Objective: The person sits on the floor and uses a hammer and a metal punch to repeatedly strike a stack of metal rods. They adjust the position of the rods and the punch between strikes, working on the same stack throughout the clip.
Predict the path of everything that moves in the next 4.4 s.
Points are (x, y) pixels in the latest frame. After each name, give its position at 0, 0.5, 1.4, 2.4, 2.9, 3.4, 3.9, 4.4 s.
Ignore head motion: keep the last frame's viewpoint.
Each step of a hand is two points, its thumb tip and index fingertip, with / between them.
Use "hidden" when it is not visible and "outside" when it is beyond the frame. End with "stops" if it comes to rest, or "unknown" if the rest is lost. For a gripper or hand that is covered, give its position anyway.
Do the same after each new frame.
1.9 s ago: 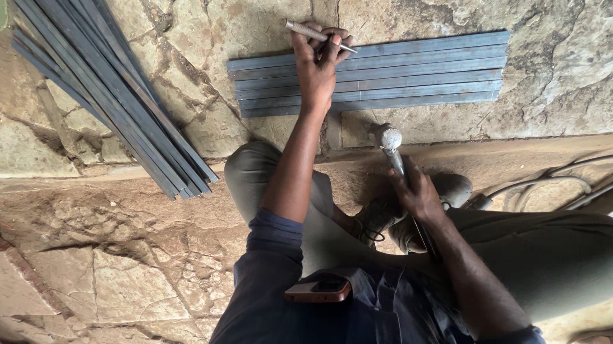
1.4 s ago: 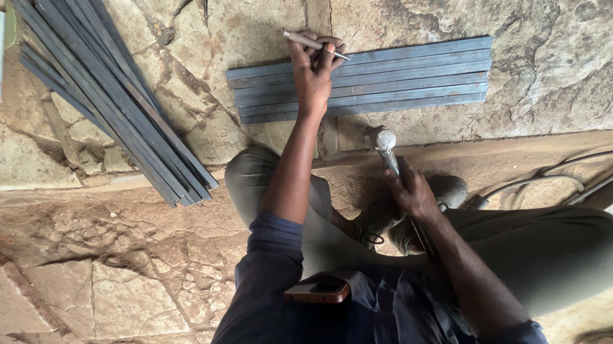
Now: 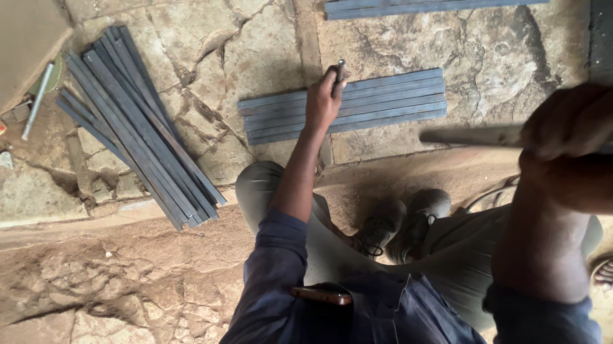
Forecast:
steel hammer with metal handle: (556, 139) (406, 147) (393, 166) (394, 168) (521, 109) (397, 160) (386, 155) (386, 157)
pointed metal punch: (339, 76) (320, 76) (309, 77) (325, 77) (349, 84) (324, 78) (312, 82) (314, 85)
left hand: (345, 79)/(345, 70) (331, 75)/(329, 71) (321, 78)/(316, 75) (335, 80)/(332, 75) (353, 84)/(353, 76) (335, 78)/(334, 76) (324, 83)/(319, 81) (325, 85)/(320, 82)
right hand: (450, 120)/(452, 133) (392, 152)/(399, 160) (386, 167)/(388, 178) (390, 169)/(390, 180) (429, 137)/(433, 134) (392, 171)/(394, 179) (385, 163)/(380, 174) (385, 163)/(380, 175)

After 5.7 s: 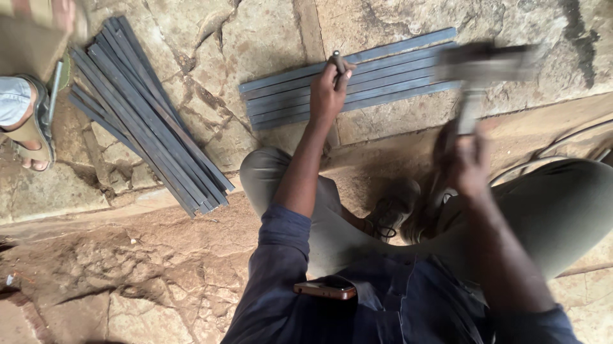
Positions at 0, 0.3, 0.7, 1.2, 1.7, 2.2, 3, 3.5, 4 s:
steel hammer with metal handle: (467, 117) (549, 91) (415, 124) (407, 141) (406, 142) (405, 143) (405, 143) (555, 98) (405, 135)
pointed metal punch: (339, 65) (353, 69) (328, 60) (318, 70) (323, 73) (324, 74) (332, 72) (353, 76) (341, 79)
left hand: (350, 70)/(348, 65) (358, 70)/(360, 62) (340, 63)/(338, 60) (330, 69)/(326, 66) (335, 73)/(331, 70) (336, 75)/(332, 72) (344, 75)/(340, 70) (359, 78)/(360, 71) (349, 78)/(348, 77)
right hand: (454, 135)/(440, 136) (444, 111)/(438, 113) (404, 145)/(409, 156) (401, 152)/(400, 167) (400, 152)/(399, 165) (399, 153)/(399, 167) (401, 152)/(399, 167) (481, 128)/(475, 127) (393, 149)/(401, 154)

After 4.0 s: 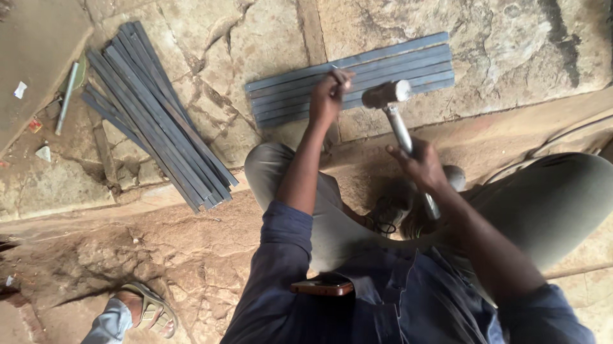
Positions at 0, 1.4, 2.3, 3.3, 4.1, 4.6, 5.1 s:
steel hammer with metal handle: (402, 134) (404, 136) (415, 133) (408, 143) (405, 138) stops
pointed metal punch: (338, 81) (319, 82) (335, 79) (316, 80) (321, 90) (320, 89) (330, 88)
left hand: (346, 80)/(346, 79) (331, 82)/(327, 79) (346, 84)/(345, 79) (329, 83)/(328, 80) (333, 90)/(329, 87) (333, 91)/(329, 87) (342, 91)/(341, 87)
right hand: (391, 148)/(399, 154) (398, 140)/(398, 158) (413, 144)/(408, 156) (396, 160)/(405, 170) (389, 150)/(399, 160) stops

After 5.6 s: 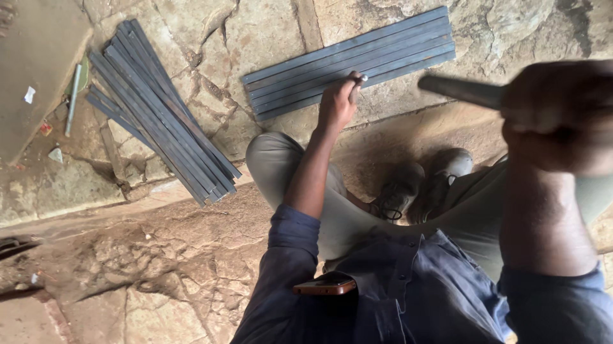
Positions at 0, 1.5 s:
steel hammer with metal handle: (512, 98) (447, 211)
pointed metal punch: (357, 87) (324, 79)
left hand: (357, 85)/(359, 78) (334, 74)/(333, 82)
right hand: (460, 121)/(476, 106) (440, 312)/(376, 290)

